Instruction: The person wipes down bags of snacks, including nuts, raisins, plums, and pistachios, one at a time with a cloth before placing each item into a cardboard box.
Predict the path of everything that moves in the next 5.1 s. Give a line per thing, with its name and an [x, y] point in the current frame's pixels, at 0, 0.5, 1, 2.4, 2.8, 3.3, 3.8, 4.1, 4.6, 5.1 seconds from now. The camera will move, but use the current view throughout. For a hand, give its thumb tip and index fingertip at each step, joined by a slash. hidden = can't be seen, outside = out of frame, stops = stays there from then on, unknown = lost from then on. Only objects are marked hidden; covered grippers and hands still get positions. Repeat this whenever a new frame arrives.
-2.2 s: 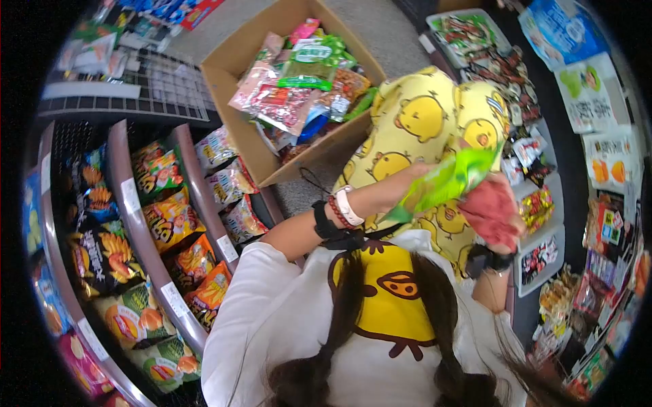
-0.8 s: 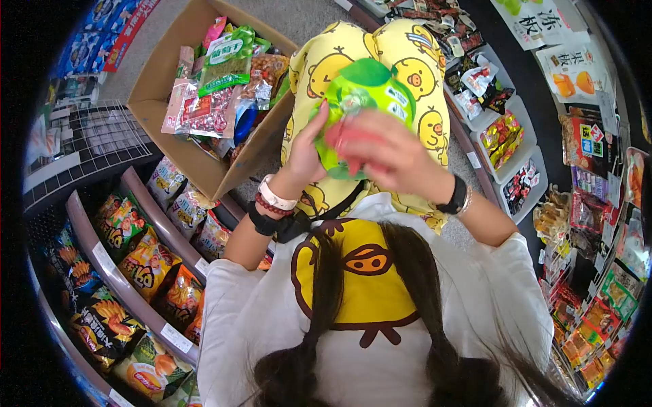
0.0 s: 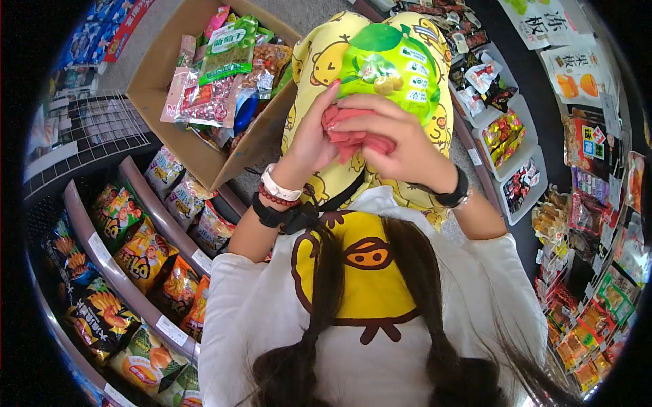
round green plum snack bag: [389, 79] [392, 88] [387, 66] [381, 76] [377, 83] [377, 80] [381, 76] [380, 83] [333, 134] [363, 121]
red cloth: [354, 130] [393, 100] [365, 100] [366, 130] [435, 89] [417, 90] [381, 99] [394, 205] [408, 116] [420, 87]
left hand: [330, 88]/[363, 90] [357, 76]/[380, 81] [332, 72]/[365, 69] [325, 65]/[360, 64] [329, 64]/[359, 58] [329, 66]/[360, 60] [329, 67]/[359, 63] [314, 71]/[352, 63] [342, 120]/[393, 137] [336, 102]/[362, 96]
right hand: [370, 144]/[342, 129] [401, 115]/[386, 89] [385, 113]/[371, 96] [380, 164]/[362, 134] [458, 92]/[457, 72] [408, 113]/[408, 81] [382, 130]/[372, 87] [401, 210]/[381, 158] [416, 133]/[406, 86] [409, 107]/[419, 70]

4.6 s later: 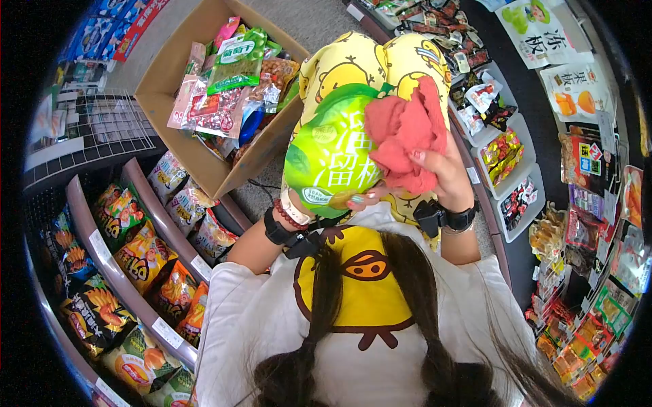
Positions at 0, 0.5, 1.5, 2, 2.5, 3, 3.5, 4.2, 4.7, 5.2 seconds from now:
round green plum snack bag: [336, 153] [366, 141] [373, 145] [379, 128] [228, 60] [225, 76] [227, 82] stops
red cloth: [407, 137] [420, 109] [375, 138] [379, 158] [492, 155] [607, 174] [621, 166] [485, 221] hidden hidden
left hand: [346, 139]/[393, 157] [341, 121]/[365, 116] [340, 123]/[360, 118] [339, 124]/[356, 119] [198, 85]/[210, 70] [218, 69]/[216, 64] unknown
right hand: [415, 154]/[407, 108] [409, 128]/[419, 93] [383, 162]/[362, 135] [365, 197]/[351, 180] [498, 163]/[498, 132] [612, 182]/[624, 168] [633, 178]/[641, 163] [489, 225]/[481, 211] [419, 292]/[412, 282] [423, 295]/[418, 287]

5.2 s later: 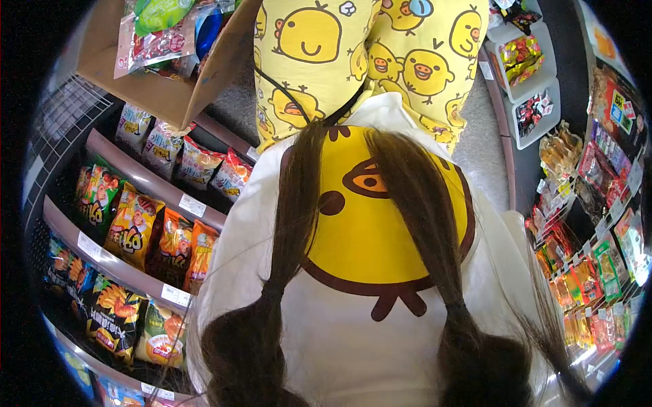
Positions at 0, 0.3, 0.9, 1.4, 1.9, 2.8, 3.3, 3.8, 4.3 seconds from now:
left hand: [293, 128]/[297, 136] [297, 122]/[300, 130] [282, 140]/[286, 149] [256, 183]/[261, 194] [274, 120]/[255, 133] unknown
right hand: [434, 204]/[427, 192] [438, 206]/[430, 194] [446, 201]/[438, 190] [460, 186]/[450, 176] [492, 157]/[454, 123] unknown

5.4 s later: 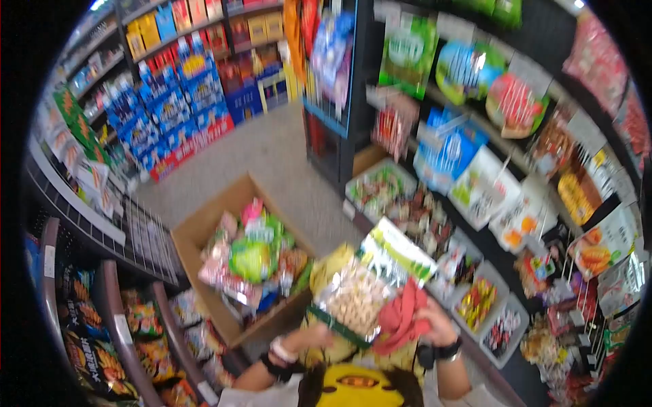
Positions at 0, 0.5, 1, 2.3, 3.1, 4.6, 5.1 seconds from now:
red cloth: [401, 317] [396, 314] [360, 302] [354, 325] [364, 311] [396, 324] [405, 308]
green and white pistachio bag: [371, 283] [351, 310] [346, 315] [354, 311] [355, 309] [344, 324] [347, 308]
left hand: [340, 335]/[353, 306] [337, 306]/[340, 304] [329, 300]/[339, 305] [335, 302]/[349, 310] [334, 306]/[347, 313] [310, 319]/[338, 320] [283, 303]/[316, 296]
right hand: [414, 312]/[402, 290] [403, 312]/[399, 299] [370, 309]/[352, 293] [363, 340]/[350, 334] [370, 321]/[361, 316] [412, 323]/[405, 316] [421, 298]/[415, 291]

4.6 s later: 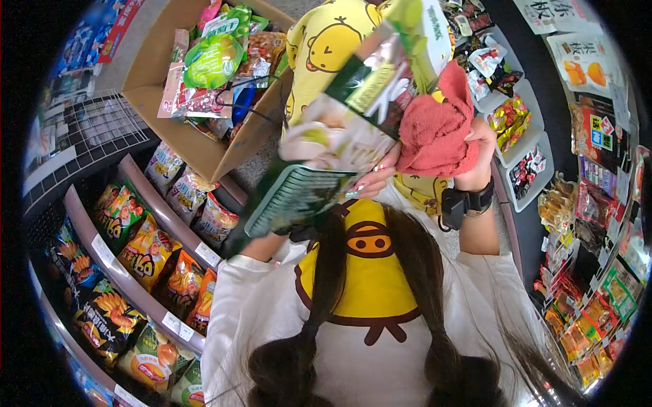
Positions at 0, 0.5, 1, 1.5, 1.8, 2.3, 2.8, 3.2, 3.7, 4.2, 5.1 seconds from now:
red cloth: [438, 130] [452, 102] [345, 128] [381, 81] [333, 135] [350, 94] [381, 90] [383, 118] [384, 128] [357, 113] [415, 85]
green and white pistachio bag: [341, 127] [348, 94] [355, 84] [356, 88] [366, 82] [367, 80] [363, 87] [362, 92] [365, 88] [363, 87] [359, 95]
left hand: [279, 123]/[332, 118] [237, 106]/[290, 80] [270, 99]/[325, 83] [280, 93]/[324, 76] [278, 95]/[333, 87] [283, 94]/[323, 75] [282, 91]/[328, 75] [280, 91]/[327, 74] [285, 91]/[331, 76] [283, 92]/[329, 78] [285, 87]/[333, 73]
right hand: [466, 133]/[455, 118] [485, 93]/[472, 76] [364, 134]/[337, 100] [386, 98]/[371, 65] [353, 148]/[318, 136] [375, 103]/[339, 76] [396, 108]/[372, 74] [397, 134]/[377, 107] [406, 145]/[380, 123] [381, 126]/[352, 111] [408, 100]/[420, 60]

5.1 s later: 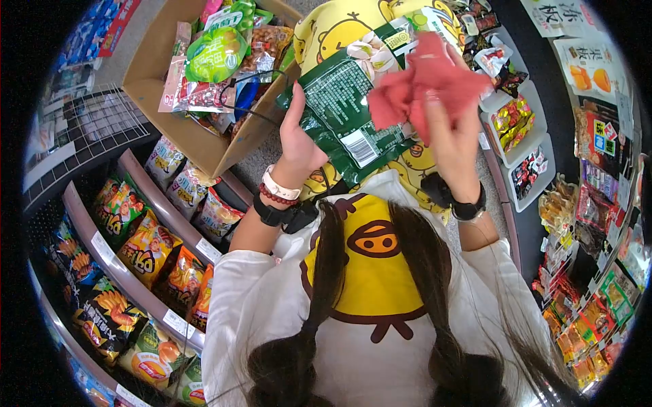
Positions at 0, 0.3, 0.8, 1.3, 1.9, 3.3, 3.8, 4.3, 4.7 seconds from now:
red cloth: [428, 86] [407, 89] [408, 79] [371, 97] [408, 94] [327, 117] [362, 145] [465, 85] [433, 75]
green and white pistachio bag: [369, 94] [372, 92] [372, 91] [375, 93] [371, 94] [377, 96] [380, 88] stops
left hand: [293, 83]/[343, 70] [297, 84]/[345, 70] [298, 83]/[347, 68] [294, 83]/[342, 68] [297, 83]/[346, 71] [289, 85]/[338, 92] [294, 81]/[336, 66] [294, 84]/[338, 70] [297, 84]/[341, 71]
right hand: [420, 101]/[434, 61] [395, 121]/[397, 83] [408, 108]/[399, 91] [387, 125]/[371, 103] [385, 119]/[389, 108] [333, 164]/[321, 149] [378, 180]/[367, 168] [447, 105]/[457, 84] [417, 98]/[427, 74]

